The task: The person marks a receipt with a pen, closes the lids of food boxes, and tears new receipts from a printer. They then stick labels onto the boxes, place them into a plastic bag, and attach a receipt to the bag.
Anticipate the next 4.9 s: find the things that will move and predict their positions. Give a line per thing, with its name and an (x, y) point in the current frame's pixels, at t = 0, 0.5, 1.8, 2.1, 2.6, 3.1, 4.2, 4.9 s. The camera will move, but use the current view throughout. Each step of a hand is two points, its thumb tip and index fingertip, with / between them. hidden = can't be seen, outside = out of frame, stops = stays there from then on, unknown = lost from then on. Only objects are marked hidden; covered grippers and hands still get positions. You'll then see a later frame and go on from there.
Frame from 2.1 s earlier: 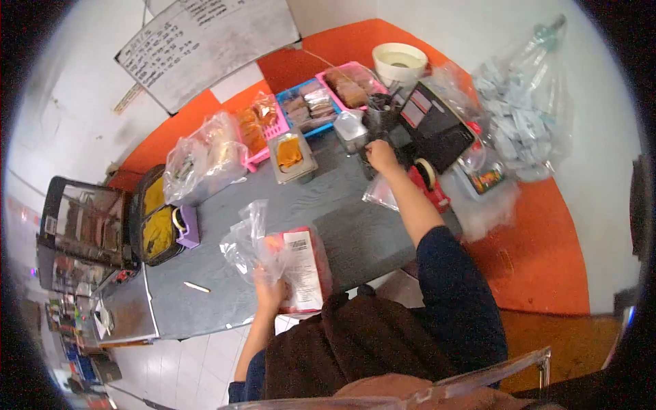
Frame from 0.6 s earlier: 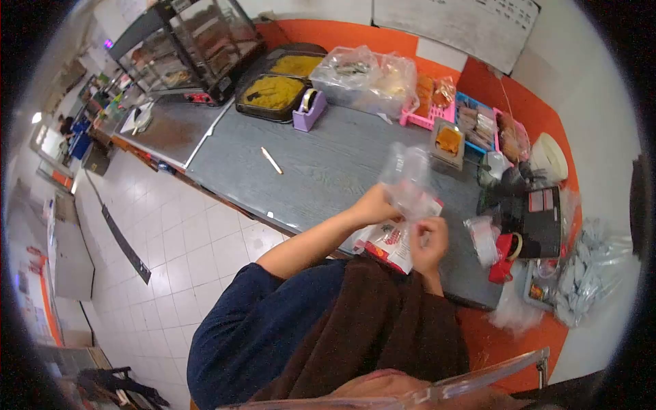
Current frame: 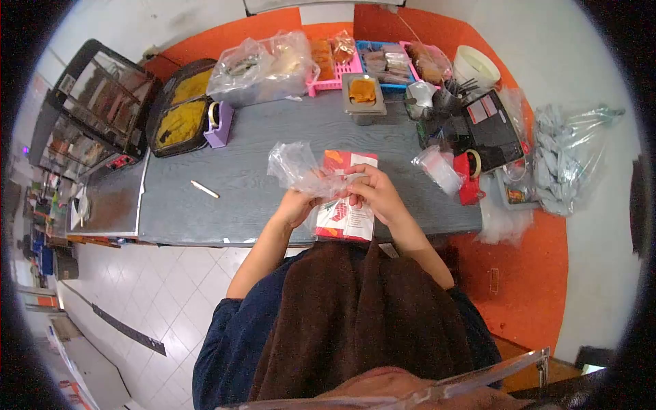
clear plastic bag with red and white food boxes: (336, 191) (338, 190) (350, 182) (352, 182) (362, 176) (367, 178) (354, 160) (354, 160)
left hand: (323, 182)/(324, 179) (323, 188)/(321, 185) (338, 233)/(322, 197) (337, 229)/(321, 191) (370, 210)/(351, 181) (369, 208)/(356, 172) (347, 196)/(352, 179) (500, 224)/(516, 191)
right hand: (351, 184)/(347, 171) (346, 185)/(347, 179) (478, 189)/(474, 189) (475, 200)/(474, 199) (478, 189)/(488, 182) (472, 203)/(489, 199) unknown

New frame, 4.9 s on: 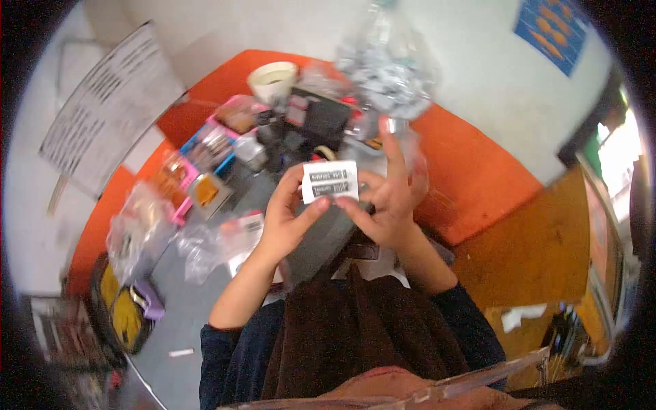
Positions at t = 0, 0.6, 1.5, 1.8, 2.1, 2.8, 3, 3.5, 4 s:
long printed paper receipt: (330, 182) (256, 230) (240, 261) (241, 264) (259, 249) (266, 255) (267, 252) (270, 251) (270, 246)
left hand: (330, 208)/(320, 170) (247, 229)/(232, 240) (237, 264)/(227, 274) (245, 266)/(235, 267) (275, 288)/(274, 283) (275, 296)/(277, 296) (275, 295)/(276, 294) (274, 299)/(269, 300) (275, 238)/(256, 215)
right hand: (349, 202)/(405, 137) (264, 204)/(270, 148) (224, 227)/(198, 196) (229, 229)/(192, 215) (239, 198)/(216, 191) (280, 230)/(276, 224) (298, 297)/(297, 295) (289, 291)/(291, 288) (293, 292)/(298, 287)

